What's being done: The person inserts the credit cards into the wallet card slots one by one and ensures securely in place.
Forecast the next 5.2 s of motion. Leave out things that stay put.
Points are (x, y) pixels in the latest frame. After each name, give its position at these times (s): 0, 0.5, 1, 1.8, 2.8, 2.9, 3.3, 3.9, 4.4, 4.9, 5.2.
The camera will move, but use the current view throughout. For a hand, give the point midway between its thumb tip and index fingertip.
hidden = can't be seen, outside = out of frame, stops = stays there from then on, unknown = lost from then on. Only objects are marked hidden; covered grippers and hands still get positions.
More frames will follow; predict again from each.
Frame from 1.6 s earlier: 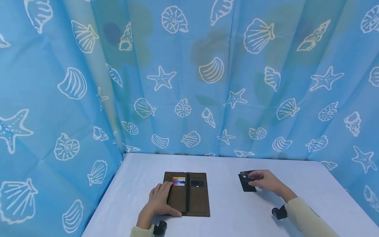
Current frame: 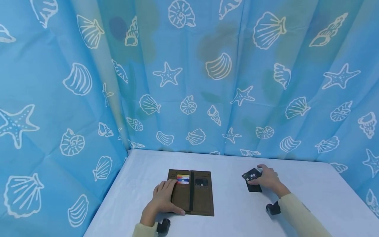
black card with white VIP lettering: (252, 175) (254, 176) (253, 170) (232, 164) (211, 164) (209, 166) (204, 166) (201, 169) (202, 170) (201, 172) (201, 174)
right hand: (255, 172) (257, 172) (254, 166) (235, 159) (215, 158) (212, 158) (207, 160) (205, 163) (204, 165) (204, 168) (205, 170)

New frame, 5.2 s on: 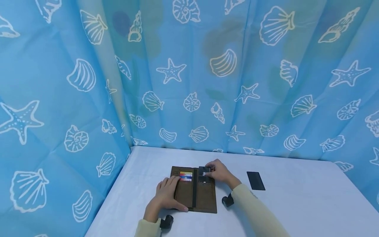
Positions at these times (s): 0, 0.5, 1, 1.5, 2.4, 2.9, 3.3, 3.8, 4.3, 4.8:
right hand: (207, 168) (207, 170) (206, 172) (206, 173) (207, 173) (206, 173) (206, 173) (206, 173) (208, 172) (225, 168)

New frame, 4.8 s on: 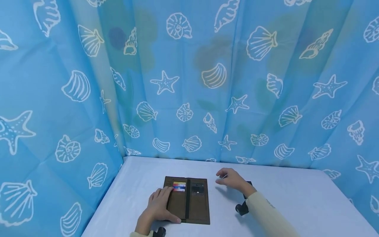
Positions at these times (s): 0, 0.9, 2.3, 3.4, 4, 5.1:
plain black card: (249, 186) (249, 186) (248, 194) (228, 176) (205, 172) (198, 174)
right hand: (218, 176) (240, 172) (245, 185) (230, 168) (207, 164) (201, 166)

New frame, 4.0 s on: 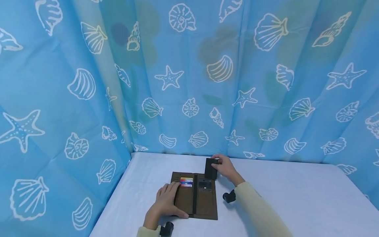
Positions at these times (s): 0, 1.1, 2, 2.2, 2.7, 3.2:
plain black card: (211, 169) (204, 171) (205, 173) (204, 174) (204, 177) (205, 178)
right hand: (214, 159) (208, 162) (208, 166) (208, 169) (207, 172) (206, 176)

